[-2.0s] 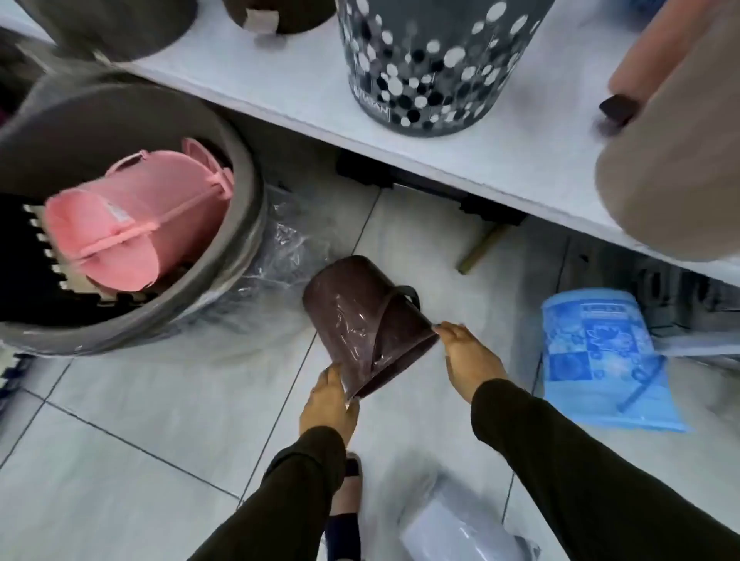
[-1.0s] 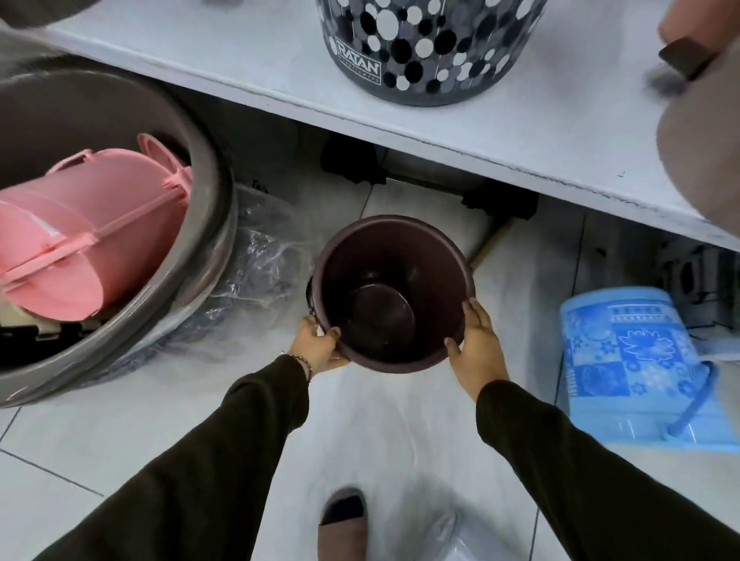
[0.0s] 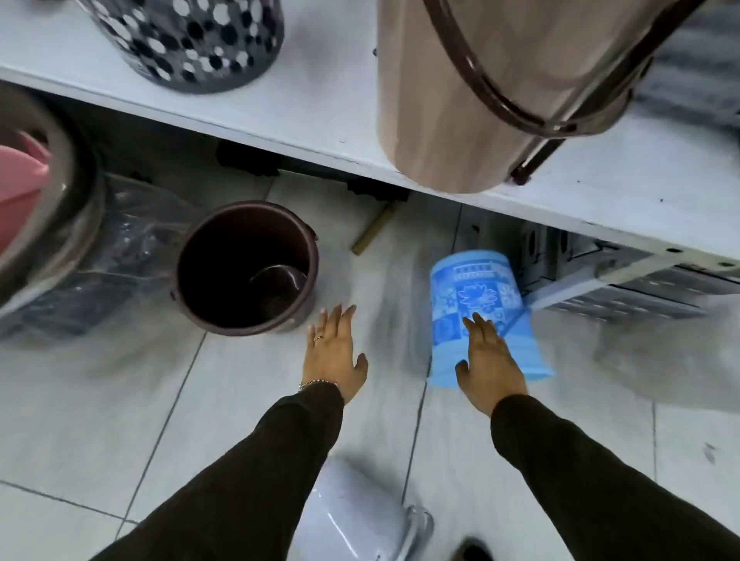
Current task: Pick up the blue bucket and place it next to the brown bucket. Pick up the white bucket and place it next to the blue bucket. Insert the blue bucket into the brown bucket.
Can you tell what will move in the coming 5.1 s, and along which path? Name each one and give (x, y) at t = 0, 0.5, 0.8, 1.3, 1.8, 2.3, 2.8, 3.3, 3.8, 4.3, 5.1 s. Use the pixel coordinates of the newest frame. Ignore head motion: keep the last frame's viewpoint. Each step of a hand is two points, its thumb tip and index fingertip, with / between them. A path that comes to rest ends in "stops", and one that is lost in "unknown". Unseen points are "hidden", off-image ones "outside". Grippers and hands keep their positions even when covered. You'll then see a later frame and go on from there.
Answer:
blue patterned bucket: (482, 315) (486, 322) (500, 347) (483, 329) (485, 328) (485, 328) (485, 328) (485, 328) (485, 328) (486, 326) (339, 308)
small white bucket: (353, 517) (353, 517) (353, 517) (353, 517) (353, 517) (353, 517) (355, 471) (367, 453) (370, 470) stops
left hand: (363, 352)/(347, 302) (464, 380)/(459, 368) (461, 337)/(456, 328) (437, 337)/(422, 330) (451, 396)/(426, 351) outside/(335, 558) outside (304, 526)/(300, 521) (326, 481)/(308, 456) (441, 335)/(440, 340) (187, 313)/(206, 309)
right hand: (465, 363)/(469, 318) (551, 383)/(553, 372) (575, 335)/(576, 315) (558, 352)/(561, 319) (543, 399)/(551, 351) outside/(451, 518) (407, 553)/(404, 538) (403, 508)/(402, 456) (481, 443)/(496, 424) (538, 369)/(540, 360) (430, 331)/(421, 317)

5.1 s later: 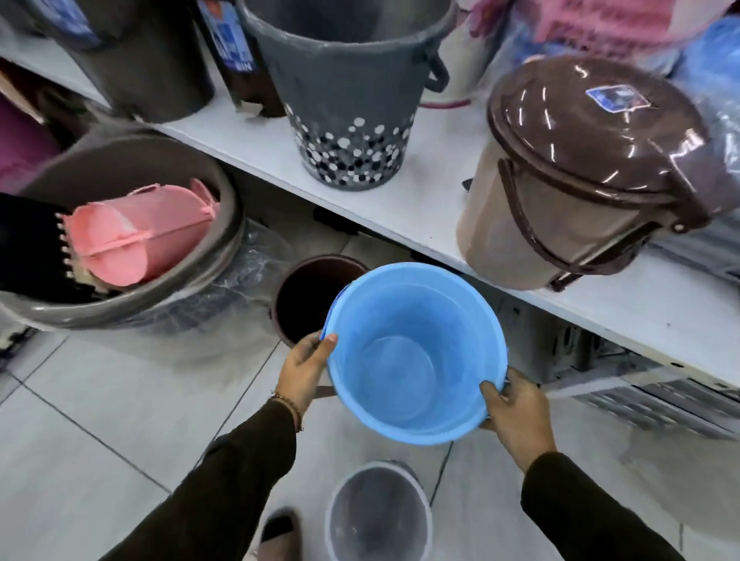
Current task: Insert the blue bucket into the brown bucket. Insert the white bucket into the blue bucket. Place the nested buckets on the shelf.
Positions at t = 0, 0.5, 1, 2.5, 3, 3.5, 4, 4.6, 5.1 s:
blue patterned bucket: (415, 353) (305, 283) (298, 285) (304, 336) (304, 336) (304, 336) (304, 336) (302, 332) (251, 341)
small white bucket: (379, 515) (379, 515) (379, 515) (383, 509) (416, 425) (316, 316) (319, 343) (318, 344) (292, 343)
left hand: (328, 334)/(333, 334) (205, 282)/(216, 280) (228, 293)/(233, 292) (339, 542)/(331, 520) (358, 484)/(350, 454) (251, 362)/(239, 339) (268, 357)/(237, 334) (259, 342)/(248, 331) (170, 357)/(167, 338)
right hand: (479, 383)/(475, 372) (372, 288)/(367, 283) (349, 295)/(350, 291) outside/(427, 543) (466, 485)/(453, 487) (349, 345)/(355, 335) (336, 355)/(362, 341) (330, 355)/(349, 351) (300, 386)/(329, 370)

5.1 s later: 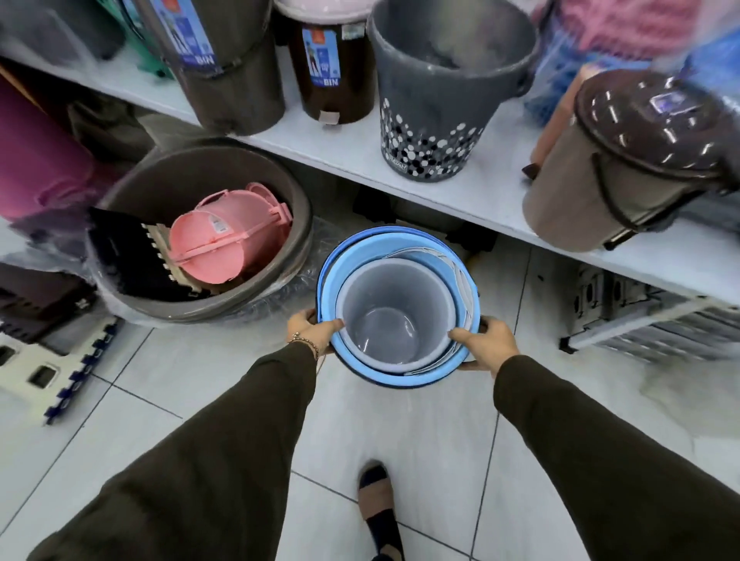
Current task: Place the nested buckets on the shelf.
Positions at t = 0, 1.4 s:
blue patterned bucket: (398, 308) outside
small white bucket: (395, 315) outside
left hand: (344, 324)/(325, 313) outside
right hand: (449, 334)/(460, 323) outside

